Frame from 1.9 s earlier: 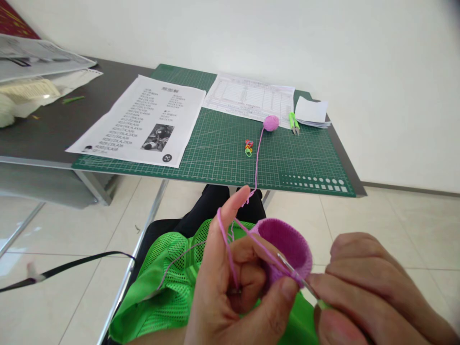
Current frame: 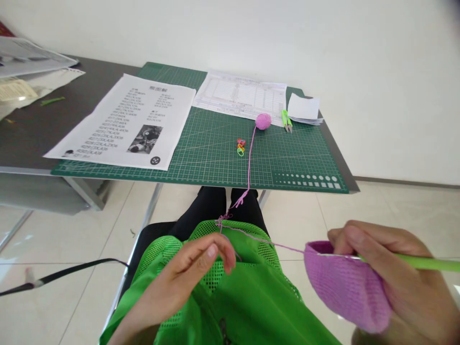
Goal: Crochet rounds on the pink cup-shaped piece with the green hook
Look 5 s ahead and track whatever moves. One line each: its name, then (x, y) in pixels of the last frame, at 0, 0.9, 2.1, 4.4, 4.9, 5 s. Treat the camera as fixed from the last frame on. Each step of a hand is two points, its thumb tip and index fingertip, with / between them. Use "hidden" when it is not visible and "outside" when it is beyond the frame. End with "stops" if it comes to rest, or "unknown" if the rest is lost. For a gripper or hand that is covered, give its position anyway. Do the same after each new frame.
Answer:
pink cup-shaped crochet piece: (345, 286) (287, 259) (271, 245) (295, 318) (298, 322) (300, 321)
green-handled crochet hook: (399, 262) (348, 294) (309, 298) (322, 323) (352, 340) (360, 344)
left hand: (226, 249)/(238, 268) (245, 231)/(259, 248) (280, 249)/(265, 211) (301, 300)/(293, 238) (305, 304)/(302, 248) (309, 306)/(306, 251)
right hand: (338, 229)/(344, 268) (292, 241)/(302, 276) (281, 247)/(279, 266) (331, 325)/(307, 316) unknown

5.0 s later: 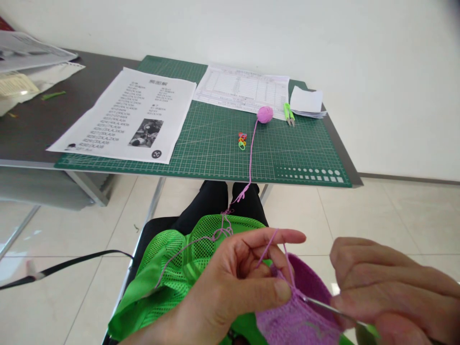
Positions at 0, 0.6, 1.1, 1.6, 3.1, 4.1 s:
pink cup-shaped crochet piece: (300, 307) (296, 275) (300, 291) (304, 301) (273, 262) (294, 286)
green-handled crochet hook: (361, 329) (327, 309) (343, 307) (347, 321) hidden (342, 319)
left hand: (310, 292)/(307, 240) (308, 285)/(291, 214) (307, 291)/(294, 212) (317, 311)/(306, 226) (285, 264)/(266, 206) (305, 303)/(298, 225)
right hand: (370, 307)/(335, 323) (315, 288)/(298, 291) (329, 270)/(314, 290) (337, 326)/(312, 307) unknown

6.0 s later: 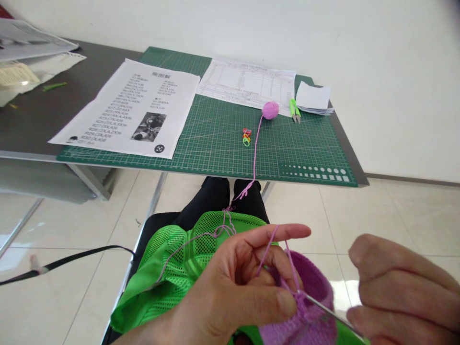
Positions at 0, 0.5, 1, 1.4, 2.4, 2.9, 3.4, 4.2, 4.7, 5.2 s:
pink cup-shaped crochet piece: (302, 305) (307, 301) (297, 270) (302, 281) (308, 302) (287, 278) (291, 282) (288, 278) (293, 281) (298, 283)
green-handled crochet hook: hidden hidden hidden (342, 307) (377, 305) (373, 294) (375, 301) (373, 301) (358, 302) (343, 303)
left hand: (316, 309)/(310, 236) (322, 310)/(317, 242) (311, 289)/(289, 204) (313, 294)/(282, 195) (299, 272)/(285, 202) (292, 259)/(269, 191) (288, 273)/(245, 191) (293, 272)/(261, 192) (292, 264)/(264, 189) (299, 289)/(289, 203)

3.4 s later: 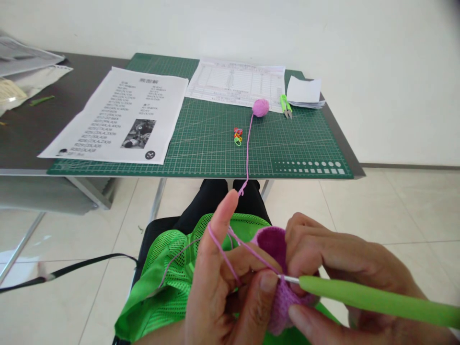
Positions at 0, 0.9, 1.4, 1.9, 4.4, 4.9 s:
pink cup-shaped crochet piece: (282, 283) (275, 280) (280, 282) (285, 284) (265, 247) (274, 285)
green-handled crochet hook: (367, 297) (359, 299) (344, 301) (328, 303) hidden hidden
left hand: (278, 274)/(233, 193) (281, 273)/(243, 194) (280, 265)/(250, 190) (289, 289)/(276, 202) (277, 251)/(243, 193) (289, 266)/(264, 200)
right hand: (282, 289)/(304, 311) (252, 312)/(266, 294) unknown

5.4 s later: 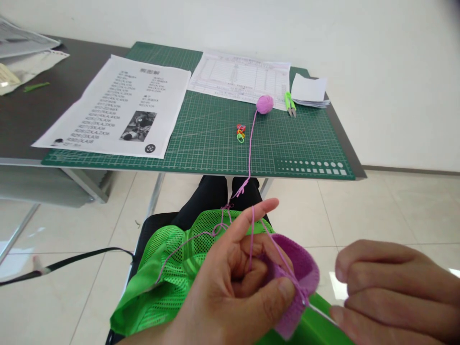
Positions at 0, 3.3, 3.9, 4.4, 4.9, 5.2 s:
pink cup-shaped crochet piece: (293, 283) (298, 286) (296, 280) (308, 266) (319, 254) (326, 279)
green-handled crochet hook: (336, 324) (354, 315) (340, 308) (365, 302) (391, 295) (416, 290)
left hand: (303, 276)/(280, 202) (324, 320)/(278, 191) (316, 318)/(247, 183) (252, 220)/(264, 196) (249, 230)/(261, 209) (207, 187)/(205, 189)

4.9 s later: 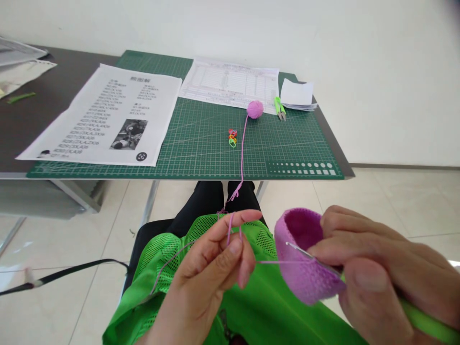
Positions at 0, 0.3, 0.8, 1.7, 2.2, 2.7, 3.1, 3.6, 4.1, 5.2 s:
pink cup-shaped crochet piece: (305, 256) (313, 280) (337, 253) (292, 261) (279, 245) (273, 268) (266, 262) (256, 258) (258, 265) (273, 289)
green-handled crochet hook: (370, 292) (392, 286) (378, 243) (360, 268) (340, 286) (336, 309) (309, 303) (299, 300) (293, 297) (311, 303)
left hand: (241, 235)/(252, 214) (199, 194)/(197, 197) (208, 206)/(214, 219) (224, 221)/(244, 200) (243, 214)/(259, 206) (277, 263)/(271, 219) (276, 265)/(260, 219) (261, 257)/(245, 213) (264, 264)/(251, 212) (283, 287)/(276, 225)
right hand: (319, 256)/(316, 278) (328, 243)/(314, 262) (358, 218)/(340, 232) (295, 228)/(303, 266) (289, 232)/(297, 274) (285, 256)/(274, 279) (269, 270)/(262, 287) (286, 292)/(265, 267) (290, 277)/(269, 274) (288, 292)/(275, 286)

